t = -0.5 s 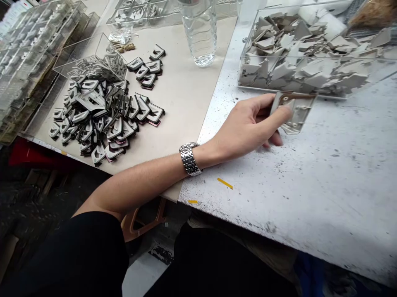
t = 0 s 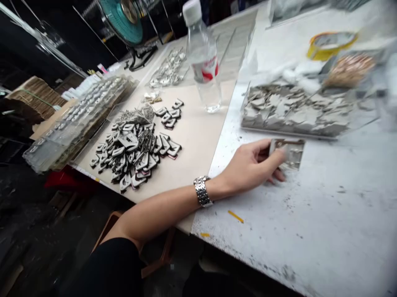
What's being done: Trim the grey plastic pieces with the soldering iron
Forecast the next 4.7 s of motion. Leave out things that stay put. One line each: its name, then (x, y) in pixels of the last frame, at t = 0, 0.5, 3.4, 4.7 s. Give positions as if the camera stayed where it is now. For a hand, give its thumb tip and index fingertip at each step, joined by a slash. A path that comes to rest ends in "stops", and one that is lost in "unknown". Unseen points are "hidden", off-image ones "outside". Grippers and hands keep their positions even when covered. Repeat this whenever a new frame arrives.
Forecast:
grey plastic piece with dark rim: (288, 153) (288, 152) (307, 161) (275, 148)
left hand: (308, 150)/(281, 161) (303, 146)/(279, 163) (347, 171)/(283, 163) (285, 144)/(274, 155)

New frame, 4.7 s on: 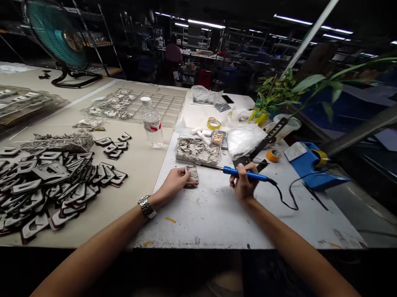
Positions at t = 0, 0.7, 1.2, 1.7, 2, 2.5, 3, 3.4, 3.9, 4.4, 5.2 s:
blue soldering iron: (239, 172) (236, 167) (235, 165) (234, 171) (229, 175) (226, 177) stops
right hand: (240, 164)/(244, 173) (239, 163)/(235, 166) (237, 163)/(237, 165) (234, 167)/(236, 170) (228, 171)/(232, 175) (225, 173)/(228, 177) stops

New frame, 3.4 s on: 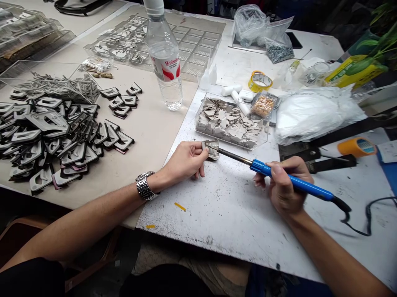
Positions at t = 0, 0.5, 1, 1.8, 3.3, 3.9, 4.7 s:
blue soldering iron: (273, 172) (272, 172) (276, 175) (275, 174) (275, 177) (280, 181) (277, 181)
right hand: (272, 165)/(275, 171) (270, 165)/(275, 171) (273, 168)/(278, 176) (270, 167)/(275, 174) (270, 169)/(278, 178) (274, 174)/(280, 183) (271, 173)/(275, 183)

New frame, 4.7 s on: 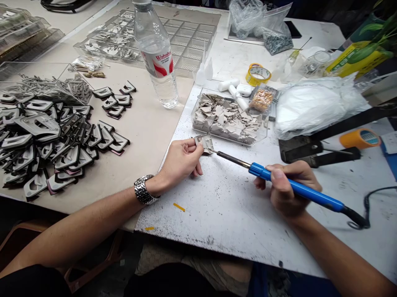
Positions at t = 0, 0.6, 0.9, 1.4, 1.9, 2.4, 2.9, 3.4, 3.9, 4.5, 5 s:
grey plastic piece with dark rim: (205, 144) (204, 144) (209, 149) (230, 163) stops
blue soldering iron: (278, 177) (295, 177) (312, 168) (351, 158) (366, 164) (387, 173) outside hidden hidden outside outside
grey plastic piece with dark rim: hidden hidden hidden hidden hidden (87, 133) (116, 138) (218, 168) (229, 161) (231, 165) (232, 169)
left hand: (207, 144)/(203, 158) (206, 144)/(202, 157) (213, 148)/(209, 158) (204, 153)/(204, 142) (100, 145)/(89, 119) (105, 143)/(104, 126) (135, 152)/(136, 122) (219, 176)/(236, 152) (228, 167)/(244, 143) (227, 172)/(248, 151) (228, 174)/(250, 156)
right hand: (271, 170)/(276, 180) (292, 171)/(296, 178) (319, 165)/(320, 169) (357, 160)/(361, 165) unknown

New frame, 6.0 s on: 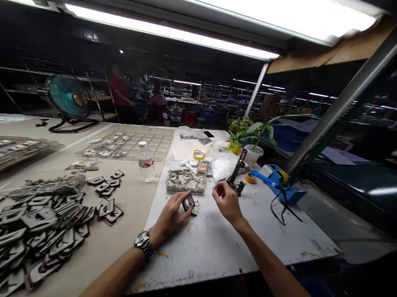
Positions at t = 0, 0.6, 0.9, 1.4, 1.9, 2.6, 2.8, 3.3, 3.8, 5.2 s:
grey plastic piece with dark rim: (188, 202) (181, 196) (180, 194) (185, 196) (186, 197) (188, 201) (187, 199) (188, 201) (189, 201) (185, 197)
small flat grey insert: hidden hidden (206, 181) (195, 186) (194, 187) hidden hidden hidden hidden hidden
left hand: (190, 207)/(192, 191) (187, 200)/(186, 184) (187, 196)/(185, 184) (182, 190)/(188, 192) (181, 191)/(189, 191) (187, 196)/(189, 200) (192, 202)/(192, 199) (192, 202)/(192, 203) (191, 201)/(194, 200) (189, 199)/(190, 198)
right hand: (213, 189)/(215, 189) (185, 183)/(191, 181) (205, 181)/(205, 180) (192, 194)/(194, 187) (194, 192)/(193, 183) (187, 199)/(187, 197) (188, 198)/(188, 195) (192, 198)/(190, 200) (192, 198)/(191, 200) (188, 198)/(188, 197)

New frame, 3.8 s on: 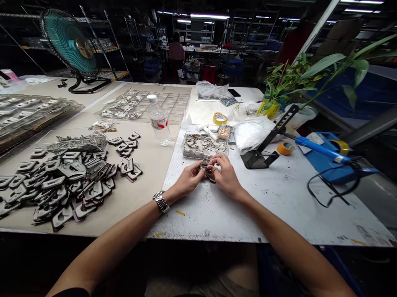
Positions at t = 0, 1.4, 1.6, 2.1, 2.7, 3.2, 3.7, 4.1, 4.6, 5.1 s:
blue soldering iron: (315, 147) (315, 147) (315, 147) (315, 147) (315, 147) (324, 147) (335, 148) (254, 196) (218, 189) (216, 193)
grey plastic piece with dark rim: (207, 167) (203, 164) (204, 164) (204, 164) (203, 164) (205, 166) (200, 168) (187, 176) stops
left hand: (210, 168)/(212, 168) (207, 166)/(208, 165) (208, 167)/(210, 164) (209, 168)/(212, 162) (207, 164)/(207, 161) (207, 167)/(206, 171) (204, 169)/(204, 168) (191, 175)/(190, 176) (188, 175)/(187, 176) (188, 177)/(190, 175)
right hand: (211, 165)/(209, 167) (206, 165)/(206, 164) (207, 165)/(207, 165) (208, 166)/(209, 167) (206, 163)/(210, 161) (289, 148)/(288, 143) (340, 156)/(339, 155) (266, 209)/(262, 197) (224, 198)/(220, 184) (221, 200)/(218, 186)

